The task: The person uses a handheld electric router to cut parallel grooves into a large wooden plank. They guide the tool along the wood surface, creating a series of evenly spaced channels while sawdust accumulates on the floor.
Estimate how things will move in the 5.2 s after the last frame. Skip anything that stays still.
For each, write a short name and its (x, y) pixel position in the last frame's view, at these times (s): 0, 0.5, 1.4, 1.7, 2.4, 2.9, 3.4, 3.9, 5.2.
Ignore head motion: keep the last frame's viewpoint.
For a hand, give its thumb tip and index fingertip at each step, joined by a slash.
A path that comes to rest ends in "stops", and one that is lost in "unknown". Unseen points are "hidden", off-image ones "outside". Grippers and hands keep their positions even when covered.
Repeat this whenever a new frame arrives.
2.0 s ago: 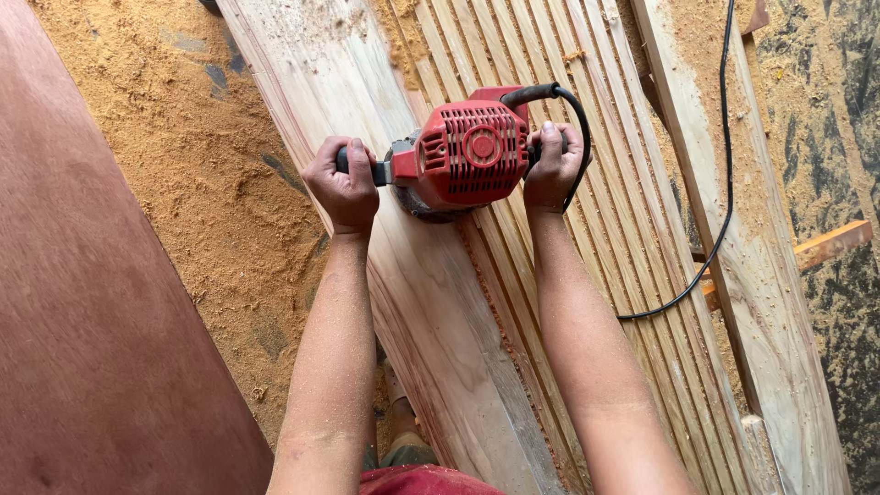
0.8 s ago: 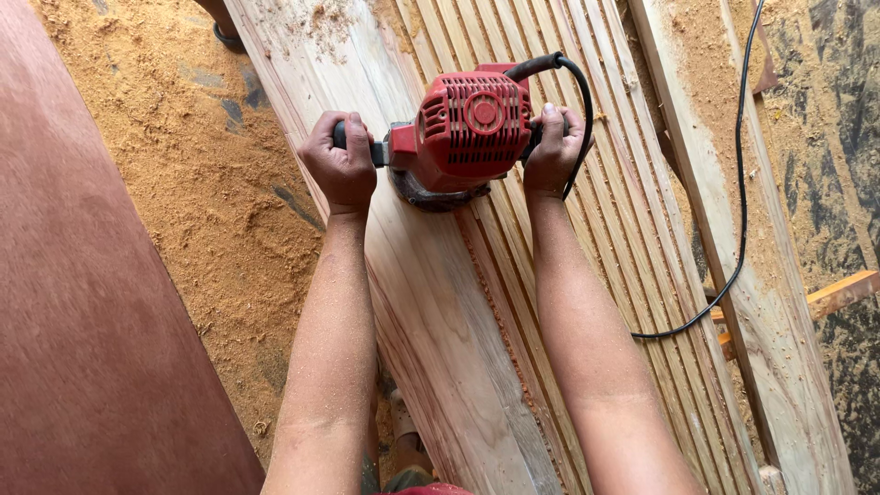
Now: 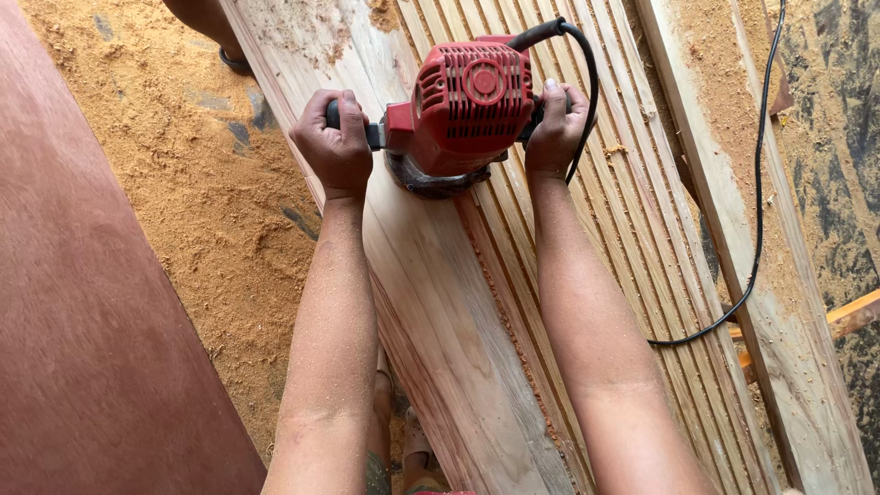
red electric router: (458, 113) (455, 85) (451, 90) (442, 65) (429, 28) outside outside outside outside
left hand: (348, 91)/(356, 107) (331, 54)/(339, 77) (326, 50)/(334, 63) (316, 19)/(321, 33) outside outside outside outside outside
right hand: (557, 84)/(543, 103) (550, 60)/(540, 72) (549, 59)/(535, 74) (543, 44)/(527, 61) (528, 17)/(510, 31) outside/(497, 2) outside outside outside

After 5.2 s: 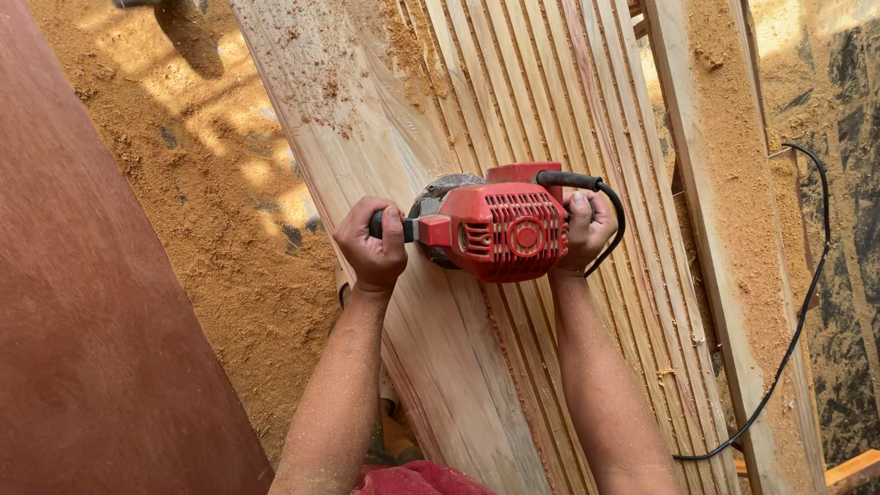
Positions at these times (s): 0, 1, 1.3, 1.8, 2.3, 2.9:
red electric router: (495, 227) (467, 141) (463, 123) (454, 93) (438, 49) outside
left hand: (390, 205)/(393, 212) (355, 116)/(361, 128) (347, 96)/(352, 107) (333, 62)/(341, 75) (317, 17)/(325, 35) outside
right hand: (583, 195)/(566, 205) (560, 115)/(544, 133) (556, 97)/(540, 116) (550, 67)/(534, 85) (541, 28)/(526, 49) outside

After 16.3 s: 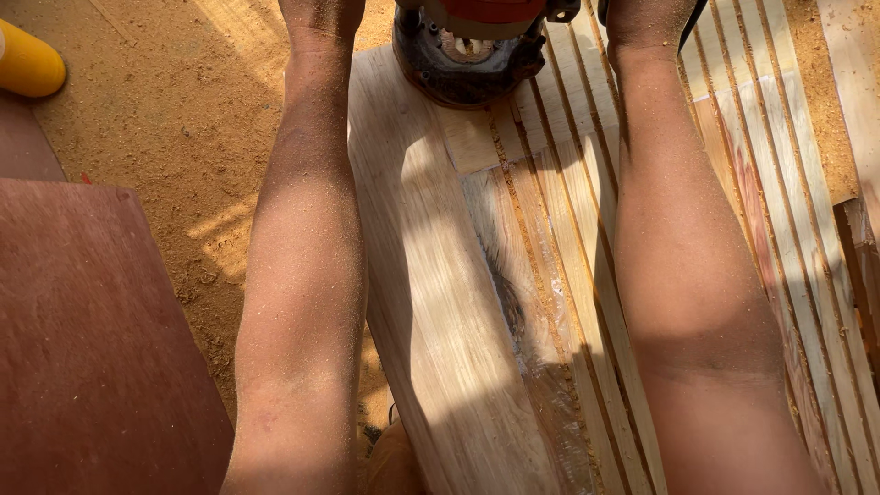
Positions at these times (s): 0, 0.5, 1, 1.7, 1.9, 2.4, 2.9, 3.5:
red electric router: hidden hidden (518, 94) (544, 141) (546, 140) (585, 217) (598, 288) (597, 283)

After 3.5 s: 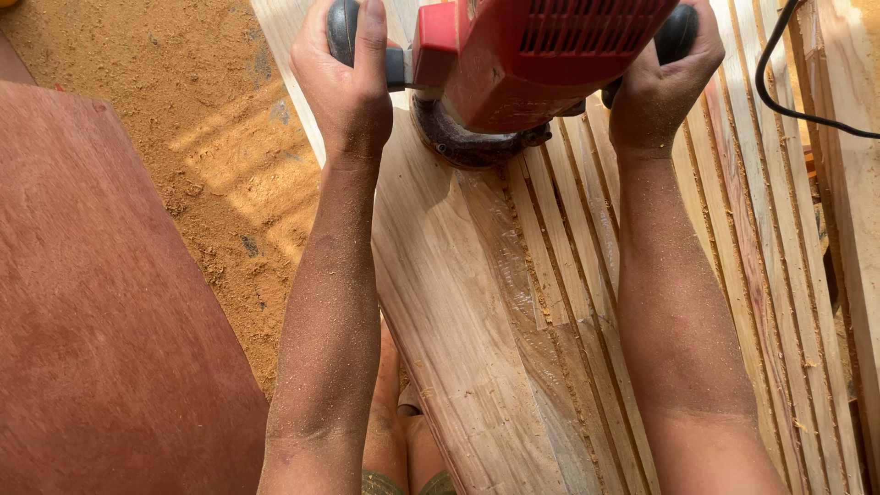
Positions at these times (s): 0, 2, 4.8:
red electric router: (517, 60) (486, 25) outside
left hand: (373, 2)/(373, 16) outside outside
right hand: (641, 23)/(664, 8) outside outside

